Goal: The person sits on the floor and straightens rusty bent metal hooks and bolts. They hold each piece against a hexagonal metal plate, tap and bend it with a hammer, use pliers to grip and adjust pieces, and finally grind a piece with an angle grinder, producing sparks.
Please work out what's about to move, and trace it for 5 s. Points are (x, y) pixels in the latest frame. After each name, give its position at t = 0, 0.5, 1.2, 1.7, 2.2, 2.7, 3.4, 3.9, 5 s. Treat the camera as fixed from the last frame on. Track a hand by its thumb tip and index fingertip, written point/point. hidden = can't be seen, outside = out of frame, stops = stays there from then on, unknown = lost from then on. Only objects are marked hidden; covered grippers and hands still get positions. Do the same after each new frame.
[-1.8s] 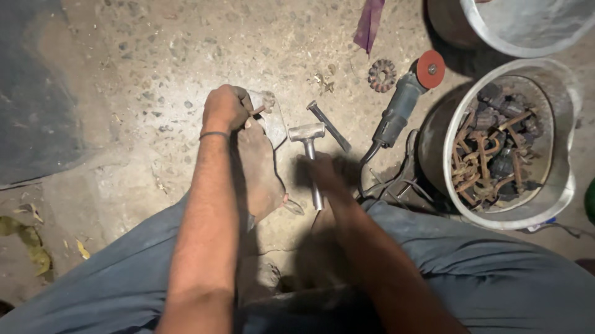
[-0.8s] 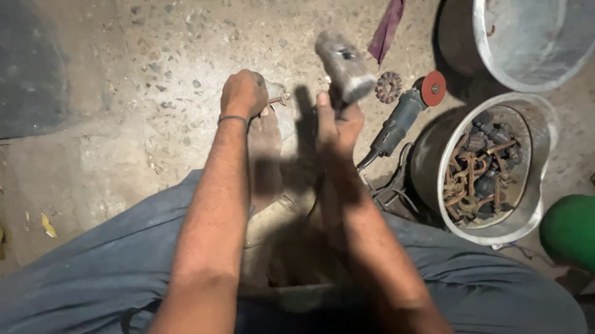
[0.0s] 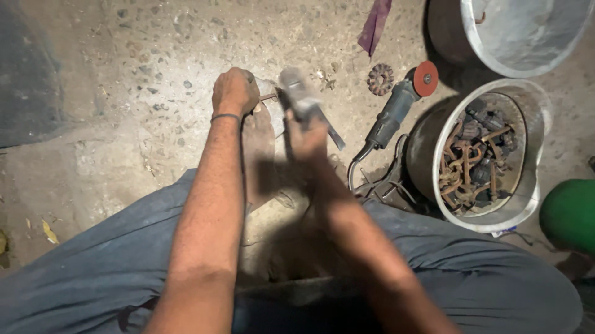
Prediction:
steel hammer: (301, 108) (349, 80) (313, 106) (339, 144) (331, 139) stops
red-handled pliers: (281, 197) (281, 197) (281, 197) (281, 197) (281, 197) (281, 197) (281, 197) (281, 197) (266, 192)
rusty bent metal piece: (267, 96) (268, 93) (263, 102) (265, 100) (257, 100) hidden hidden (260, 132) hidden
left hand: (248, 85)/(252, 85) (249, 83)/(254, 85) (245, 92)/(250, 91) (250, 100)/(247, 97) (254, 106)/(248, 98) (261, 77)/(264, 64) (239, 86)/(229, 75) (250, 137)/(223, 135) (279, 61)/(275, 52)
right hand: (293, 114)/(296, 106) (322, 93)/(332, 84) (294, 108)/(295, 110) (327, 130)/(325, 139) (292, 147)/(296, 141) (264, 112)/(268, 108) (235, 21)/(243, 23) (345, 127)/(344, 126) (273, 204)/(282, 187)

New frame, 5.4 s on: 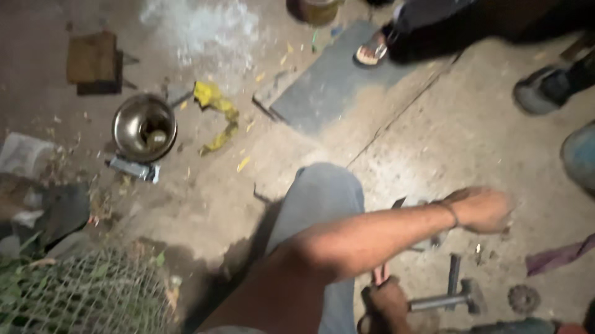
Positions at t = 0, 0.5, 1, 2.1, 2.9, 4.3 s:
red-handled pliers: (379, 278) (453, 290) outside (522, 319) (516, 318) (485, 288)
rusty bent metal piece: hidden (495, 204) (473, 212) (510, 263) (503, 249) (493, 245)
left hand: (509, 229)/(497, 218) (492, 207)/(487, 196) (476, 214)/(471, 207) (485, 275)/(498, 272) (504, 237)/(489, 238) (503, 250)/(486, 252)
right hand: (374, 287)/(388, 283) (446, 298)/(446, 309) outside (462, 314)/(469, 308) (468, 311)/(463, 313) (450, 290)/(459, 281)

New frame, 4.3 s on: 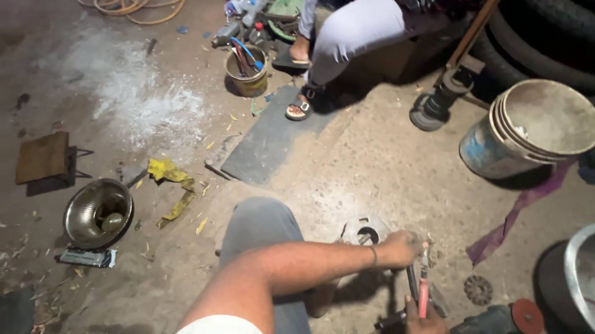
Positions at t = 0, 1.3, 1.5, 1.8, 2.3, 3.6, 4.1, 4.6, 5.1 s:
red-handled pliers: (424, 286) (411, 287) (408, 293) (422, 300) (423, 303) (422, 302) (385, 286) (460, 302) (421, 271)
rusty bent metal piece: (420, 245) (420, 243) (399, 224) (396, 220) (376, 231) (420, 251) (420, 235) (440, 229) (428, 220)
left hand: (428, 247)/(419, 254) (415, 239)/(398, 250) (398, 224)/(383, 234) (392, 218)/(381, 231) (377, 233)/(370, 234) (415, 254)/(410, 252) (419, 236)/(404, 238) (428, 222)/(419, 238) (419, 219)/(407, 230)
right hand: (405, 302)/(410, 290) (401, 309)/(406, 308) (397, 310)/(397, 316) (409, 315)/(410, 318) (409, 316)/(411, 312) (414, 318)/(407, 299) (380, 301)/(376, 287) (436, 328)/(435, 304) (405, 302)/(407, 277)

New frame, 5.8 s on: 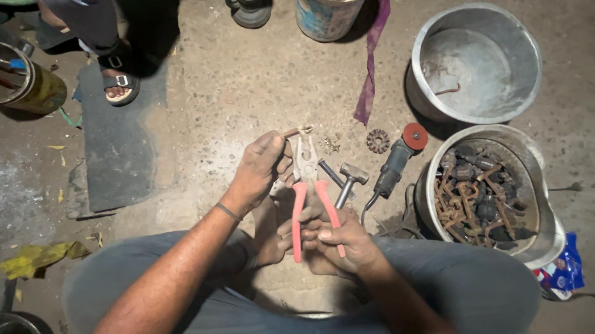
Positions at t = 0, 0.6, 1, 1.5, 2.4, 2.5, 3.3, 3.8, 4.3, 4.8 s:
red-handled pliers: (311, 193) (306, 188) (309, 181) (300, 197) (324, 176) (316, 170) (311, 175) (303, 183) (311, 172) (314, 173)
rusty bent metal piece: (293, 133) (290, 141) (290, 139) (272, 132) (289, 145) (288, 142) (283, 141) (288, 142) (300, 154) (283, 144)
left hand: (279, 137)/(287, 157) (282, 142)/(290, 161) (284, 144)/(291, 162) (263, 138)/(270, 146) (277, 147)/(286, 159) (276, 146)/(285, 155) (270, 141)/(279, 154) (280, 143)/(288, 154) (294, 153)/(298, 165) (279, 149)/(271, 149)
right hand: (323, 233)/(300, 218) (307, 219)/(310, 228) (306, 207)/(312, 199) (299, 218)/(302, 218) (317, 195)/(313, 185) (311, 198)/(308, 184) (307, 201)/(306, 186) (298, 211)/(292, 211) (303, 202)/(301, 200) (305, 200)/(303, 195)

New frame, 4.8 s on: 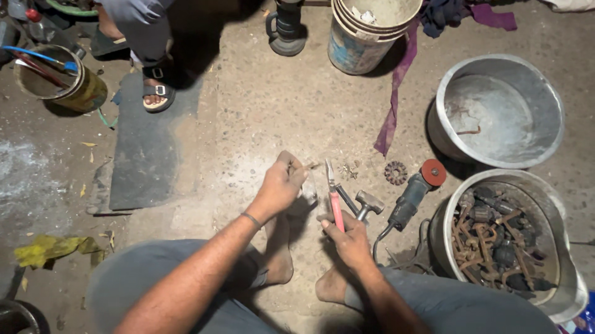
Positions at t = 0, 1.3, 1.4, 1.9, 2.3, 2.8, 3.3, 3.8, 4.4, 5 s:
red-handled pliers: (335, 198) (336, 202) (350, 204) (340, 199) (343, 197) (339, 194) (328, 203) (329, 230) (317, 236) (317, 236)
blue steel chisel: (348, 199) (348, 199) (348, 199) (348, 199) (348, 199) (348, 199) (348, 199) (348, 199) (347, 195) (336, 168)
rusty bent metal piece: (310, 167) (314, 164) (313, 161) (311, 162) (313, 163) (314, 154) (305, 172) (300, 184) (302, 185) (304, 181)
left hand: (305, 171)/(297, 170) (304, 166)/(304, 171) (301, 165)/(304, 168) (306, 172)/(302, 170) (309, 171)/(306, 170) (307, 158)/(305, 162) (306, 161)/(302, 159) (294, 185)/(290, 183) (297, 191)/(293, 187) (302, 186)/(299, 184)
right hand: (324, 223)/(322, 218) (348, 225)/(345, 208) (349, 225)/(346, 209) (334, 226)/(338, 205) (337, 221)/(338, 205) (335, 216)/(348, 200) (327, 223)/(336, 205) (327, 250)/(335, 245) (346, 213)/(353, 205) (345, 178)/(350, 175)

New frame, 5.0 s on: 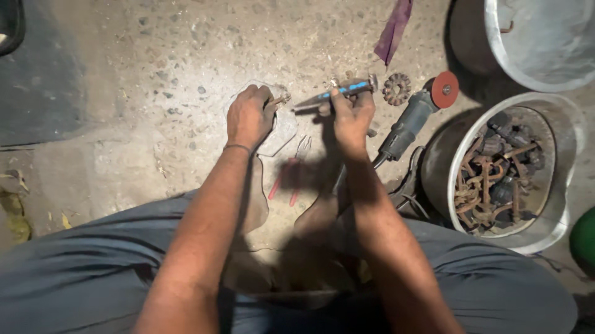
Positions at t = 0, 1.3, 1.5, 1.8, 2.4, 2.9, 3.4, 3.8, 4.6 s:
steel hammer: (356, 142) (356, 142) (356, 142) (356, 142) (362, 136) (342, 114) (369, 197) (349, 182) (341, 181)
blue steel chisel: (335, 95) (328, 102) (350, 106) (361, 113) (339, 107) (328, 105) (276, 73) (275, 67) (394, 175)
rusty bent metal piece: (277, 101) hidden hidden hidden hidden hidden (272, 118) (272, 118) hidden
left hand: (274, 105)/(269, 102) (303, 101)/(306, 66) (316, 103)/(326, 75) (313, 102)/(324, 83) (306, 97)/(312, 78) (302, 95)/(309, 76) (280, 64)/(275, 56) (276, 46)/(267, 38) (273, 109)/(273, 104)
right hand: (334, 95)/(341, 90) (298, 94)/(304, 83) (308, 99)/(309, 87) (307, 107)/(310, 91) (350, 136)/(353, 142) (327, 125)/(330, 123) (351, 203)/(344, 205) (341, 190)/(345, 185) (347, 161)/(347, 159)

